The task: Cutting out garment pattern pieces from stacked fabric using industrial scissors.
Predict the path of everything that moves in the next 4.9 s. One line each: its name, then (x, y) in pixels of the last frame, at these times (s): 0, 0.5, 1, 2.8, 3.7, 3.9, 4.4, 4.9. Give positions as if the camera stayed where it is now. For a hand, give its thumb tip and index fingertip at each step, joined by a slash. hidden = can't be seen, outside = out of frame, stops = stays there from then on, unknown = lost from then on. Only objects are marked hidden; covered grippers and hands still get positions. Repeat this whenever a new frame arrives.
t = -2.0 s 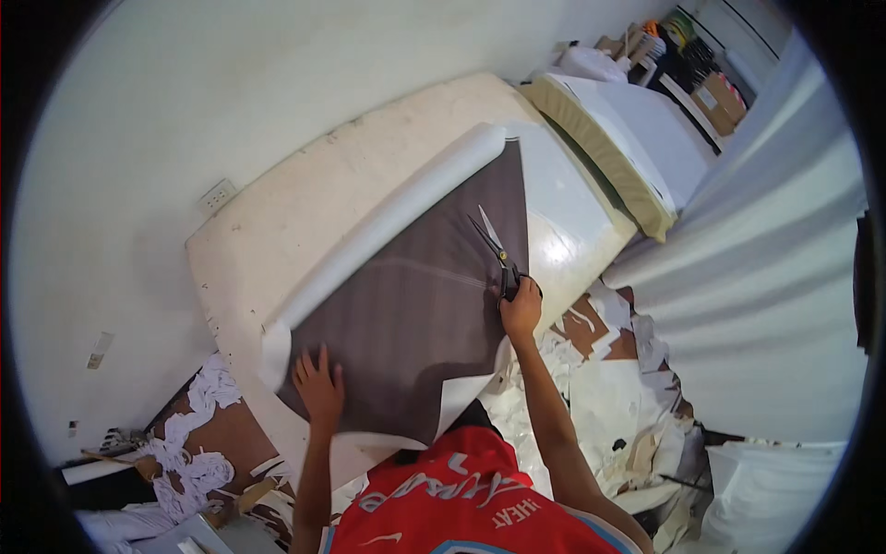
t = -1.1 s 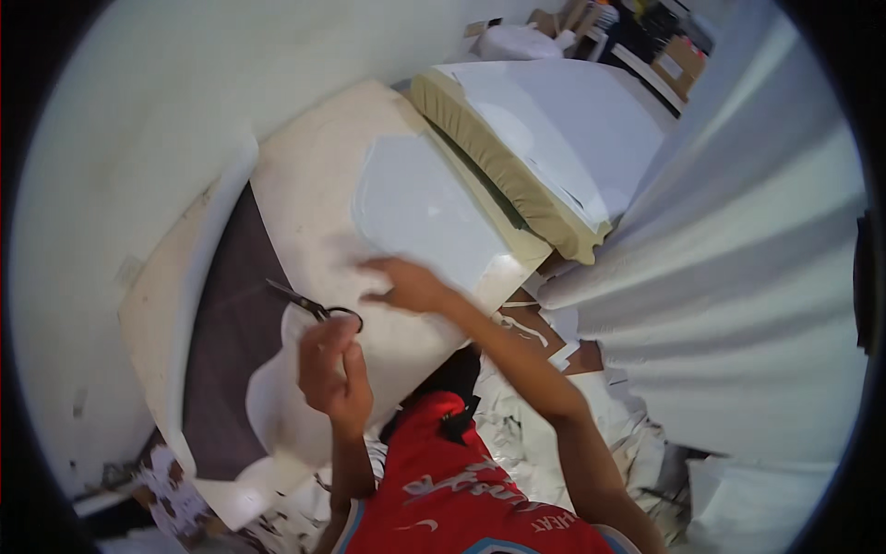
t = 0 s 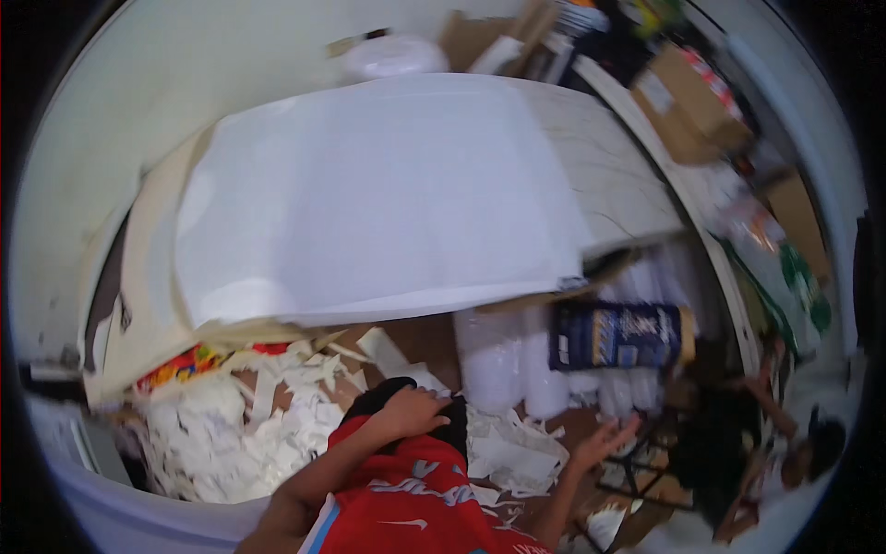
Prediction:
left hand: (445, 422)/(446, 402) (445, 406)/(442, 386) (449, 430)/(437, 422) (455, 511)/(450, 512) (551, 461)/(518, 465) (555, 458)/(528, 459) (566, 446)/(534, 450) (548, 460)/(517, 465)
right hand: (617, 421)/(638, 417) (563, 453)/(555, 450) (569, 455)/(561, 458) (594, 466)/(590, 468) (647, 392)/(645, 395) (651, 394)/(651, 397) (654, 385)/(656, 388) (669, 396)/(667, 396)

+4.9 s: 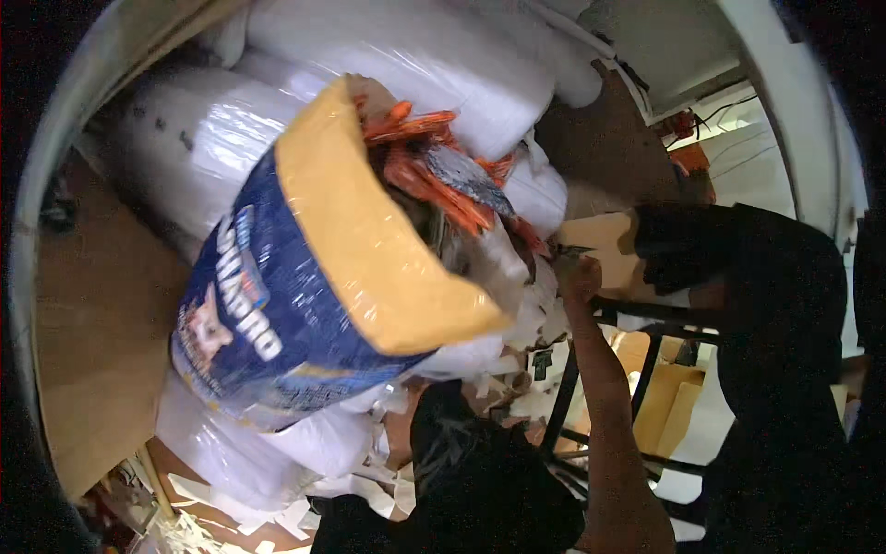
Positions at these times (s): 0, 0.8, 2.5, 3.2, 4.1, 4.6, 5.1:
metal scissors: (568, 255) (744, 405) hidden hidden hidden hidden hidden
right hand: (586, 260)/(581, 261) (844, 344)/(811, 364) unknown

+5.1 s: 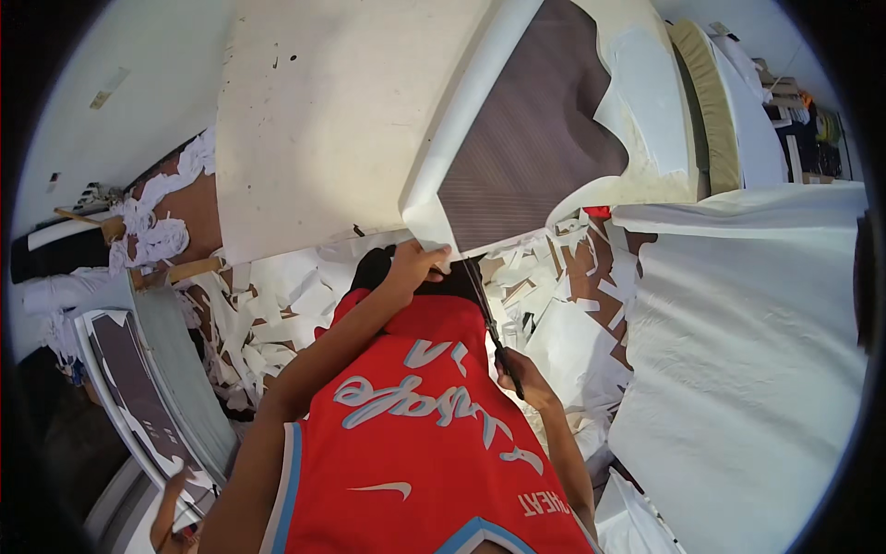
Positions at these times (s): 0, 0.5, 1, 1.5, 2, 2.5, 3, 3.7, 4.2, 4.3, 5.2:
large black-handled scissors: (493, 330) (446, 286) (409, 271) (400, 258) (399, 246) (404, 239) (414, 226) (412, 183) (383, 143) (374, 139) (456, 130)
dark printed pattern sheet with white back: (519, 145) (498, 125) (465, 113) (465, 110) (475, 91) (442, 78) (416, 82) (401, 75) (395, 58) (385, 55) (452, 41)
left hand: (450, 249)/(447, 254) (410, 214)/(410, 215) (397, 201)/(395, 206) (398, 206)/(394, 211) (405, 158)/(413, 132) (329, 132)/(315, 107) (384, 171)/(359, 143) (382, 172)/(354, 145) (379, 175)/(347, 146) (379, 175)/(347, 146) (352, 107)/(335, 94)
right hand: (492, 378)/(500, 372) (446, 329)/(455, 327) (408, 302)/(426, 313) (399, 281)/(416, 303) (396, 278)/(412, 295) (407, 272)/(422, 291) (430, 252)/(452, 271) (442, 219)/(468, 227) (423, 166)/(453, 162) (414, 160)/(444, 158) (481, 177)/(495, 150)

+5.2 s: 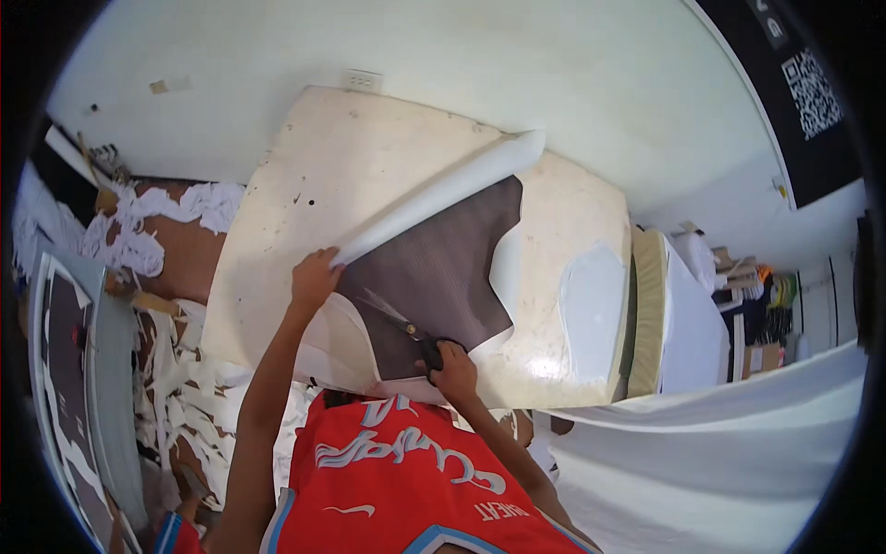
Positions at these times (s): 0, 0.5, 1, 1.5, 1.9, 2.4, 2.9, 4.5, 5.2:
large black-handled scissors: (411, 330) (497, 298) (523, 302) (529, 290) (531, 294) (368, 424) (328, 401) (321, 380) (319, 363)
dark printed pattern sheet with white back: (429, 270) (452, 264) (427, 243) (434, 239) (450, 247) (446, 252) (448, 256) (457, 240) (448, 227)
left hand: (342, 268)/(334, 249) (420, 363)/(424, 347) (412, 290)/(424, 269) (396, 324)/(395, 299) (322, 334)/(315, 312) (324, 350)/(315, 332) (318, 356)/(323, 349) (324, 335)/(322, 305) (324, 335)/(321, 306)
right hand: (421, 363)/(440, 344) (485, 335)/(507, 326) (517, 335)/(537, 324) (521, 328)/(536, 318) (522, 327)/(539, 320) (369, 454)/(381, 460) (326, 421)/(339, 436) (319, 391)/(333, 411) (320, 377)/(335, 399)

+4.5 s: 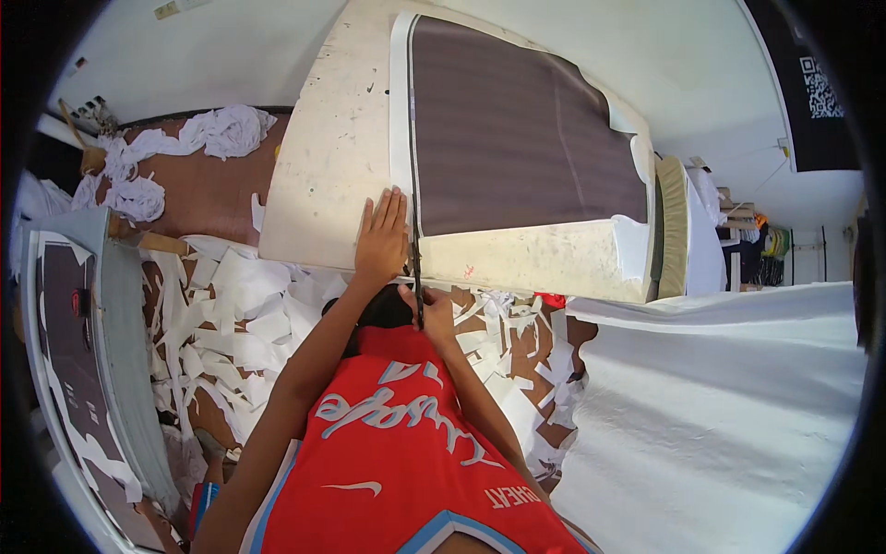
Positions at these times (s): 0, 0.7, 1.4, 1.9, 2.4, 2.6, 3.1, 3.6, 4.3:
large black-handled scissors: (417, 270) (415, 252) (416, 232) (413, 176) (411, 118) (410, 91) (414, 43) (435, 208) (473, 207)
dark printed pattern sheet with white back: (519, 138) (510, 126) (514, 120) (512, 111) (519, 101) (519, 93) (530, 90) (544, 97) (567, 122)
long white paper strip: hidden hidden hidden (396, 130) (397, 153) (399, 147) (398, 130) (253, 152) hidden
left hand: (402, 228)/(401, 196) (402, 228)/(398, 198) (400, 234)/(398, 198) (400, 236)/(399, 202) (401, 239)/(399, 205) (401, 240)/(399, 207) (399, 248)/(398, 217) (273, 193)/(271, 185) (553, 157)/(529, 137)
right hand: (403, 289)/(414, 310) (403, 273)/(418, 295) (402, 249)/(417, 274) (399, 192)/(415, 216) (392, 124)/(409, 151) (392, 102)/(409, 125) (393, 52)/(405, 74) (433, 253)/(451, 247) (638, 182)/(648, 190)

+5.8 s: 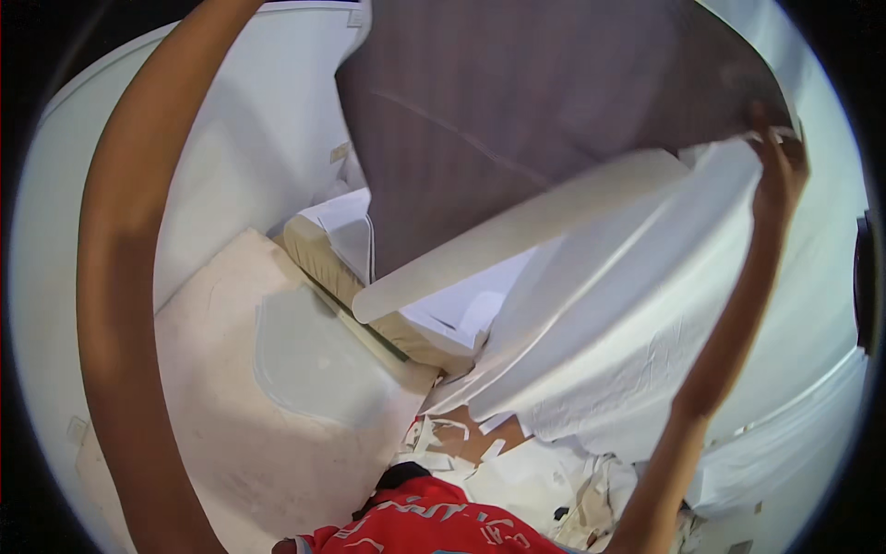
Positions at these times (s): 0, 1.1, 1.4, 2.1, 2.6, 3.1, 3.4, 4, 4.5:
dark printed pattern sheet with white back: (526, 118) (485, 105) (508, 117) (390, 285) (330, 318) (297, 338) (298, 353) (336, 328) (382, 300)
left hand: outside outside outside (205, 218)/(216, 205) (167, 255)/(172, 245) (129, 295)/(140, 290) (171, 320)/(175, 324) (188, 339)/(189, 340) (216, 325)/(217, 325)
right hand: (750, 103)/(756, 98) (627, 80)/(629, 74) (692, 116)/(679, 116) (464, 375)/(473, 353) (385, 405)/(373, 382) (351, 418)/(337, 399) (337, 444)/(328, 409) (452, 325)/(443, 328) (511, 283)/(518, 273)

